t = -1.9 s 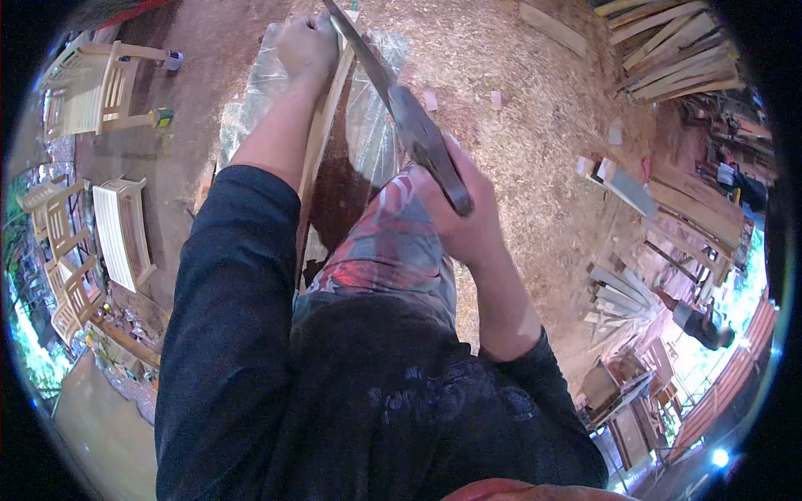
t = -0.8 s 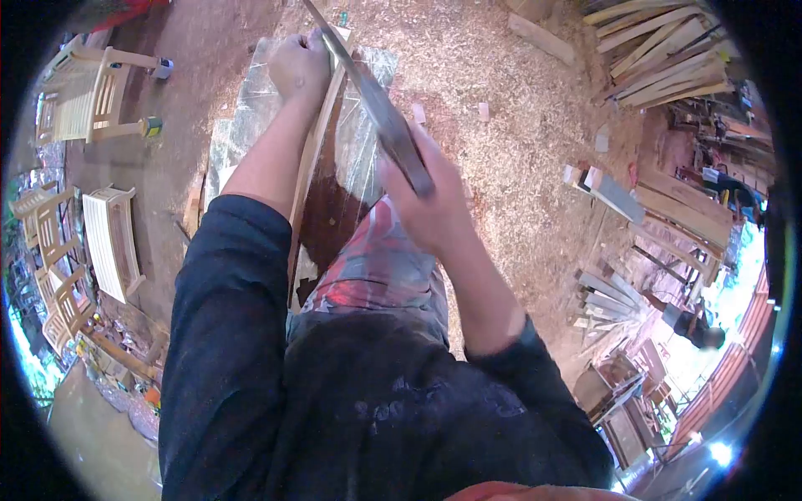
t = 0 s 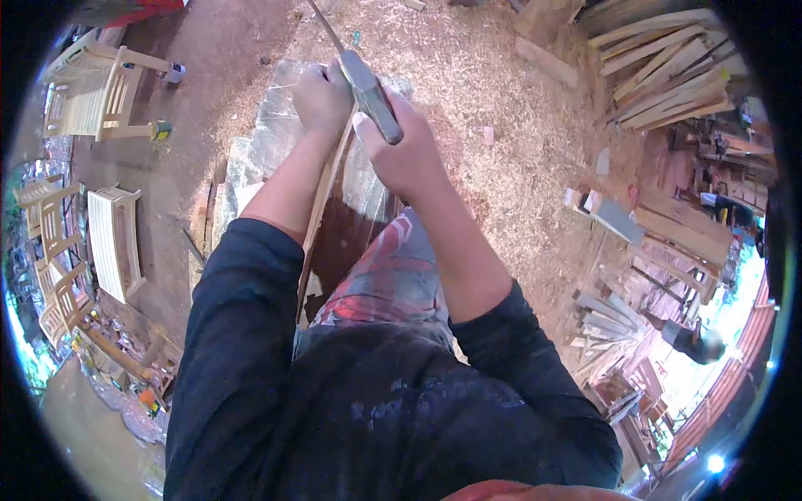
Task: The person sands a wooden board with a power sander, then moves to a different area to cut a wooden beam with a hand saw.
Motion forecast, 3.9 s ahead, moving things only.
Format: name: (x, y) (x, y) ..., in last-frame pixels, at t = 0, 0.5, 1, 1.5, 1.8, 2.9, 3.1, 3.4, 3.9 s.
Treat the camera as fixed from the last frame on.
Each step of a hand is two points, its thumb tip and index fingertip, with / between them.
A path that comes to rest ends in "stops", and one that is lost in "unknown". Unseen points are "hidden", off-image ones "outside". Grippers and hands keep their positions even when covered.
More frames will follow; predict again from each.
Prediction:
hand saw with dark handle: (347, 58) (371, 104) (380, 109) (418, 198) (361, 73) (408, 174) (356, 63) (421, 206) (353, 60)
left hand: (337, 63)/(331, 81) (347, 127)/(327, 110) (352, 129)/(327, 111) (352, 130)/(326, 115) (352, 127)/(325, 110) (354, 130)/(327, 115) (354, 129)/(327, 115) (352, 130)/(325, 115) (358, 125)/(326, 114)
right hand: (366, 118)/(382, 94) (388, 173)/(397, 144) (398, 181)/(407, 142) (449, 302)/(457, 262) (378, 147)/(397, 112) (426, 252)/(434, 211) (369, 128)/(382, 102) (458, 332)/(468, 293) (365, 127)/(382, 94)

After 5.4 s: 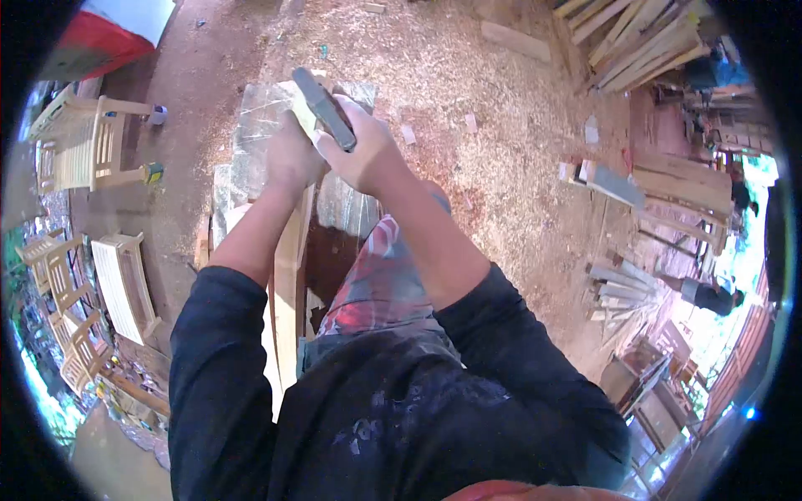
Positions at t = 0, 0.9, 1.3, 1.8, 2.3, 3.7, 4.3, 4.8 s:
hand saw with dark handle: (303, 78) (306, 79) (402, 218) (357, 154) (297, 72) (297, 85) (289, 81) (375, 199)
left hand: (327, 140)/(295, 123) (321, 137)/(295, 126) (317, 139)/(293, 129) (317, 135)/(291, 126) (323, 137)/(295, 130) (313, 141)/(292, 127) (322, 134)/(290, 122) (309, 143)/(285, 132)
right hand: (320, 135)/(339, 97) (325, 137)/(338, 108) (455, 329)/(461, 287) (383, 223)/(398, 178) (318, 130)/(331, 97) (337, 214)/(361, 158) (302, 136)/(320, 103) (432, 322)/(443, 279)

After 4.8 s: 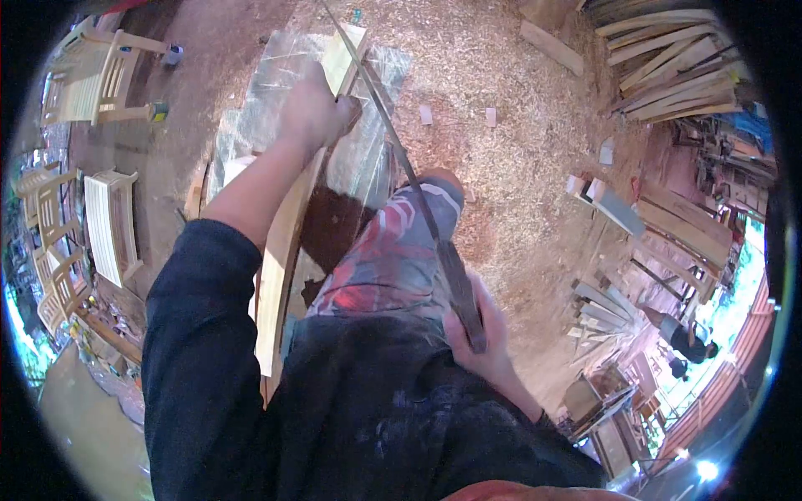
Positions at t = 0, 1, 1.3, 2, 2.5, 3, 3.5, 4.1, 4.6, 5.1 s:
hand saw with dark handle: (407, 169) (340, 15) (422, 205) (416, 179) (347, 24) (429, 215) (376, 76) (356, 34) (430, 216) (353, 28)
right hand: (445, 312)/(463, 267) (347, 74)/(360, 65) (444, 318)/(466, 271) (438, 287)/(457, 234) (363, 94)/(368, 72) (460, 343)/(477, 301) (386, 157)/(400, 131) (364, 92)/(375, 86) (455, 338)/(474, 295) (358, 92)/(370, 81)

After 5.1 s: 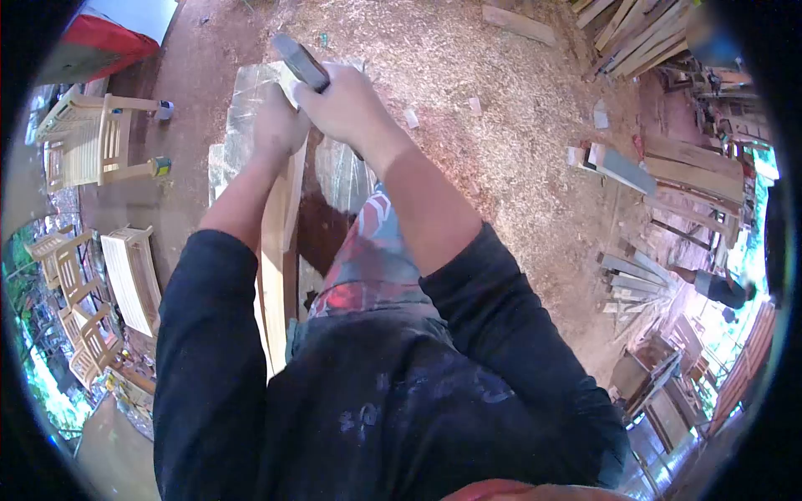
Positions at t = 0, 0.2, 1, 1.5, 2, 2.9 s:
hand saw with dark handle: (282, 44) (369, 160) (393, 188) (286, 45) (359, 139) (301, 59)
right hand: (298, 95)/(311, 85) (403, 250)/(417, 203) (443, 302)/(454, 254) (299, 101)/(316, 91) (402, 219)/(404, 171) (327, 119)/(332, 99)

